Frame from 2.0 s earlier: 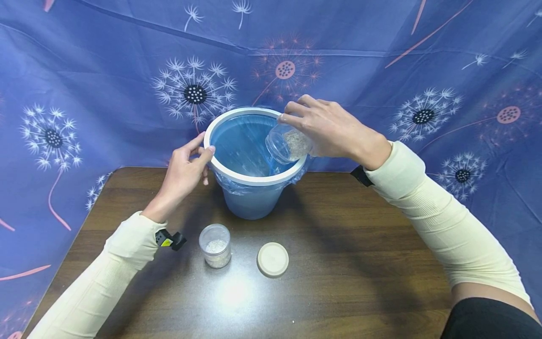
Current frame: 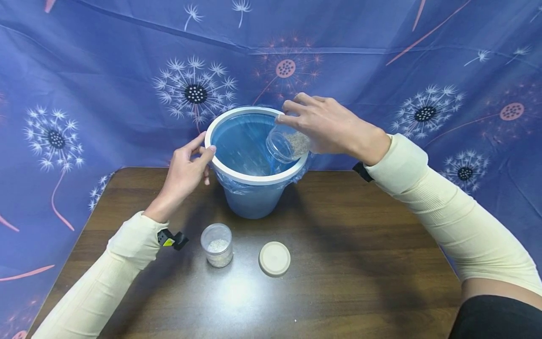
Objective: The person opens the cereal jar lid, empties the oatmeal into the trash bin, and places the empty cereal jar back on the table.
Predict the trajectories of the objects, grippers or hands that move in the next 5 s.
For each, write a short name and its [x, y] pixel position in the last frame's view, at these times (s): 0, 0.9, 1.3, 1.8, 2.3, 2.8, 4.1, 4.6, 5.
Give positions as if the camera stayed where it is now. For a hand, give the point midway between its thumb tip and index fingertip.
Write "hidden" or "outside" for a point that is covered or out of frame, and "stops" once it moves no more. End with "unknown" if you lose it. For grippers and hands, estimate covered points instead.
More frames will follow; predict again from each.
large clear cereal jar: [290, 140] [288, 141] [286, 142] [285, 143] [284, 147] [282, 147] [285, 138] [289, 131] [284, 103]
right hand: [298, 125] [296, 126] [294, 127] [291, 127] [288, 130] [289, 130] [294, 126] [296, 126] [286, 110]

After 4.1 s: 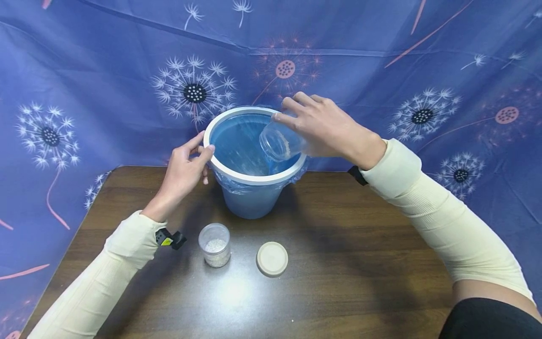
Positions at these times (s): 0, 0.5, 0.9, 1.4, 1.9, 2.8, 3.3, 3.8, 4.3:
large clear cereal jar: [285, 138] [288, 131] [284, 103] [272, 134] [273, 135] [274, 136] [275, 137] [282, 135] [291, 137]
right hand: [293, 126] [296, 127] [286, 110] [278, 132] unknown

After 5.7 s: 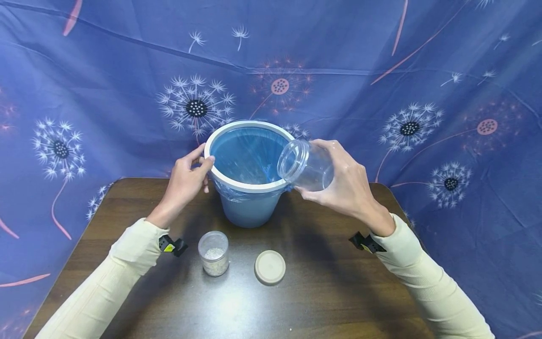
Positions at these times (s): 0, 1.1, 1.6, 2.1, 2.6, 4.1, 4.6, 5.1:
large clear cereal jar: [306, 165] [329, 191] [331, 204] [336, 217] [337, 227] [338, 236] stops
right hand: [310, 167] [330, 194] [331, 207] [336, 218] [339, 227] [340, 235] stops

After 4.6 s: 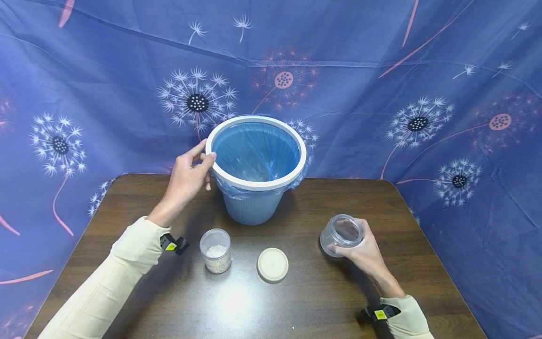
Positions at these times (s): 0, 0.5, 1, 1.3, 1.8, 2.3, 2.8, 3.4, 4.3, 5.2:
right hand: [342, 235] [342, 235] [342, 235] [342, 235] [347, 216] [284, 230] [235, 247] [214, 252] [208, 258] [216, 260]

